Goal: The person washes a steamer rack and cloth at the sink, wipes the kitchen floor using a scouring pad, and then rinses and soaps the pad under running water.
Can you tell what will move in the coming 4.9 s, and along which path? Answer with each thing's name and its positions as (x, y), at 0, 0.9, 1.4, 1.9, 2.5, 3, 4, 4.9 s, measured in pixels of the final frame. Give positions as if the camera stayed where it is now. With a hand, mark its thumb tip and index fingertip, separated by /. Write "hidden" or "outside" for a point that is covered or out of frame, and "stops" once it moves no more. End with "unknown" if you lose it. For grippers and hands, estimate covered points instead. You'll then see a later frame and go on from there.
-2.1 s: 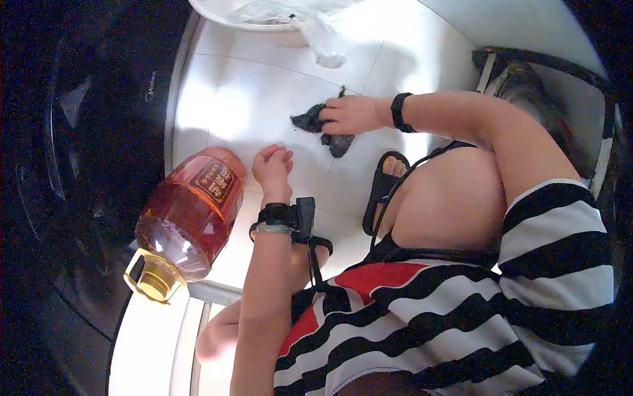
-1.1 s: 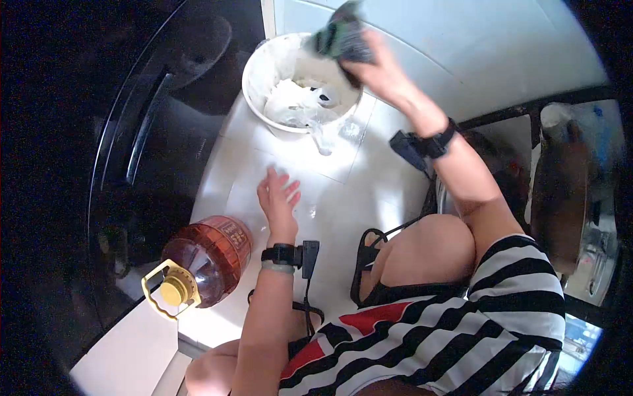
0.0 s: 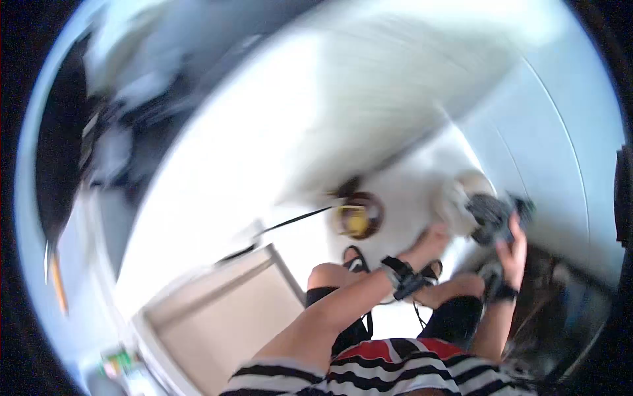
dark green-grey scouring pad: (494, 216) hidden outside outside outside outside outside outside

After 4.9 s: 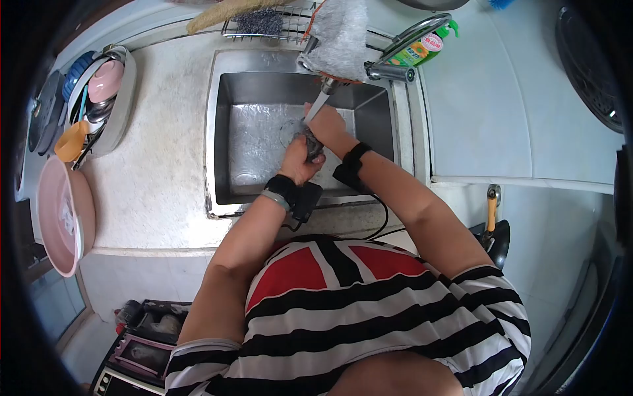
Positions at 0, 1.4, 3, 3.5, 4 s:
dark green-grey scouring pad: (311, 142) (286, 122) (290, 122) (294, 127) (292, 131)
left hand: (304, 127)/(312, 129) (257, 110)/(265, 115) (297, 122)/(306, 125) (268, 103)/(276, 105) (299, 135)/(285, 111)
right hand: (307, 109)/(314, 116) (319, 104)/(315, 105) (292, 123)/(300, 129) (315, 118)/(320, 123) (290, 139)/(297, 144)

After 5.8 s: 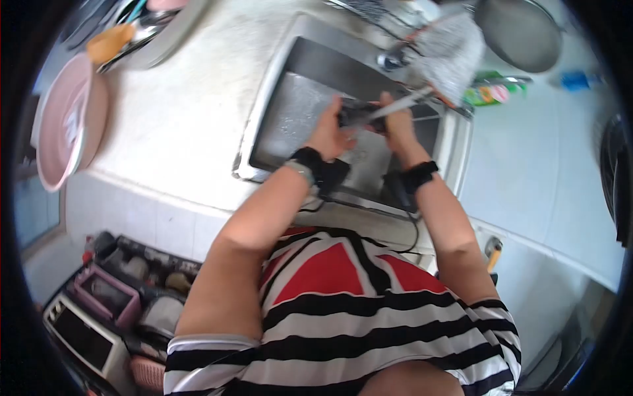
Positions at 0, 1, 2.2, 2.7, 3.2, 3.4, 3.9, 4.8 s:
dark green-grey scouring pad: (360, 115) (353, 125) (362, 111) (350, 134) (360, 129) (377, 127) (379, 133) (375, 139)
left hand: (332, 97)/(353, 107) (360, 113)/(364, 122) (371, 120)/(349, 109) (355, 105)/(350, 114) (368, 112)/(362, 119) (386, 121)/(376, 112) (395, 124)/(384, 111) (350, 111)/(385, 123)
right hand: (384, 95)/(374, 104) (399, 90)/(413, 74) (540, 106)/(534, 106) (526, 85)/(514, 93) (523, 85)/(514, 86) (522, 84)/(514, 85) (487, 109)/(480, 102) (347, 137)/(347, 125)

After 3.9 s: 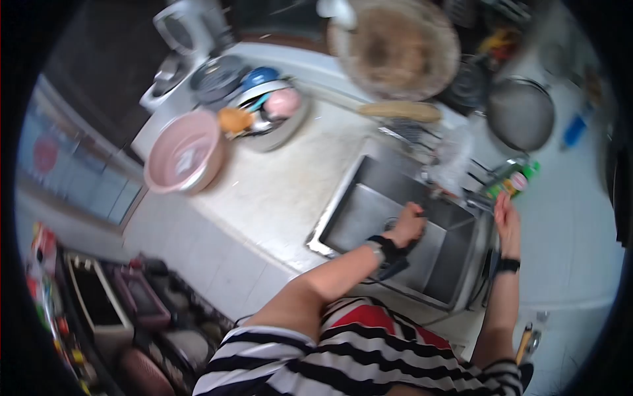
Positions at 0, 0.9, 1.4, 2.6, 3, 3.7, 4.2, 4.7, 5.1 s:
dark green-grey scouring pad: (415, 228) (411, 231) (398, 233) (413, 223) (395, 213) (413, 224) (396, 232) (394, 229) (396, 234)
left hand: (427, 221)/(420, 211) (395, 211)/(420, 220) (380, 204)/(394, 210) (397, 196)/(424, 211) (393, 203)/(413, 208) (412, 217)/(414, 217) (395, 205)/(415, 214) (403, 215)/(415, 215) (420, 241)/(425, 221)
right hand: (506, 199)/(500, 195) (390, 228)/(391, 220) (386, 234)/(391, 212) (403, 223)/(406, 210) (387, 220)/(383, 215) (432, 216)/(434, 215) (404, 218)/(399, 223) (413, 212)/(422, 203) (411, 204)/(416, 196)

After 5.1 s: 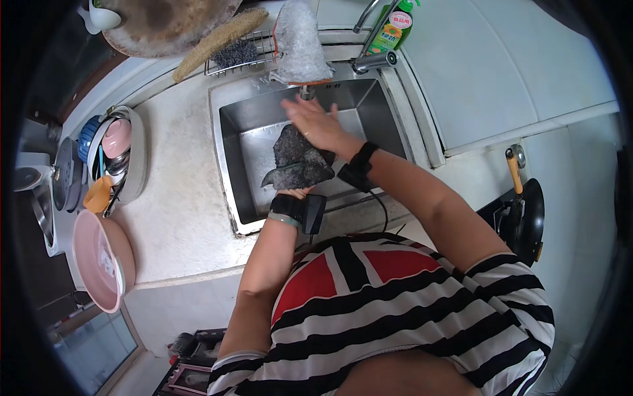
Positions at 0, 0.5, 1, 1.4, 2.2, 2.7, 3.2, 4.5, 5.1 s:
dark green-grey scouring pad: (299, 161) (302, 154) (284, 146) (265, 157) (326, 161) (323, 160) (320, 154) (317, 149) (318, 144)
pink plastic basin: (104, 259) (104, 259) (104, 259) (104, 259) (104, 259) (103, 259) (133, 271) (164, 244) (164, 244)
white cloth: (107, 262) (107, 262) (107, 262) (107, 262) (107, 262) (107, 262) (107, 262) (193, 227) (185, 229)
left hand: (328, 150)/(319, 124) (327, 144)/(312, 120) (295, 148)/(296, 131) (265, 152)/(280, 140) (173, 213)/(193, 204) (117, 282)/(121, 278) (160, 294)/(164, 288) (199, 243)/(194, 228) (192, 242)/(176, 225)
right hand: (289, 121)/(292, 107) (288, 121)/(283, 106) (296, 122)/(297, 125) (257, 153)/(267, 148) (327, 138)/(319, 148) (323, 136)/(319, 144) (317, 130)/(312, 137) (321, 129)/(316, 133) (318, 127)/(313, 131)

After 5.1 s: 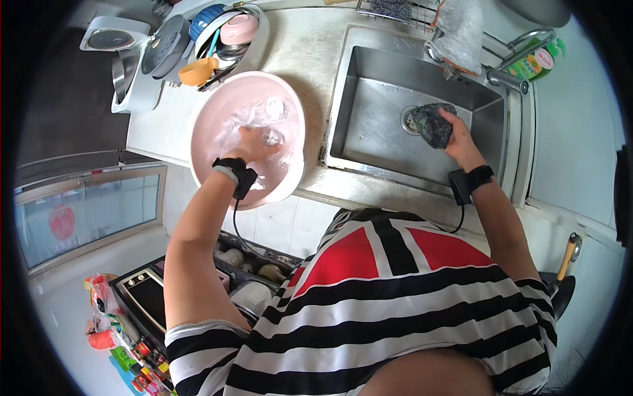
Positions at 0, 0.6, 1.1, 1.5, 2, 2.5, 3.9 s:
dark green-grey scouring pad: (433, 124) (416, 118) (424, 136) (426, 134) (415, 134) (418, 137) (416, 118)
white cloth: (269, 137) (333, 116) (423, 115) (413, 111) (406, 107) (421, 115) (288, 71)
left hand: (274, 150)/(265, 128) (368, 121)/(365, 100) (438, 104)/(438, 109) (428, 99)/(427, 103) (424, 99)/(419, 95) (430, 85)/(431, 94) (317, 66)/(308, 68)
right hand: (441, 109)/(434, 110) (436, 103)/(416, 102) (439, 109)/(426, 108) (434, 108)/(423, 112) (420, 114)/(413, 113) (421, 113)/(415, 115) (427, 97)/(414, 101)

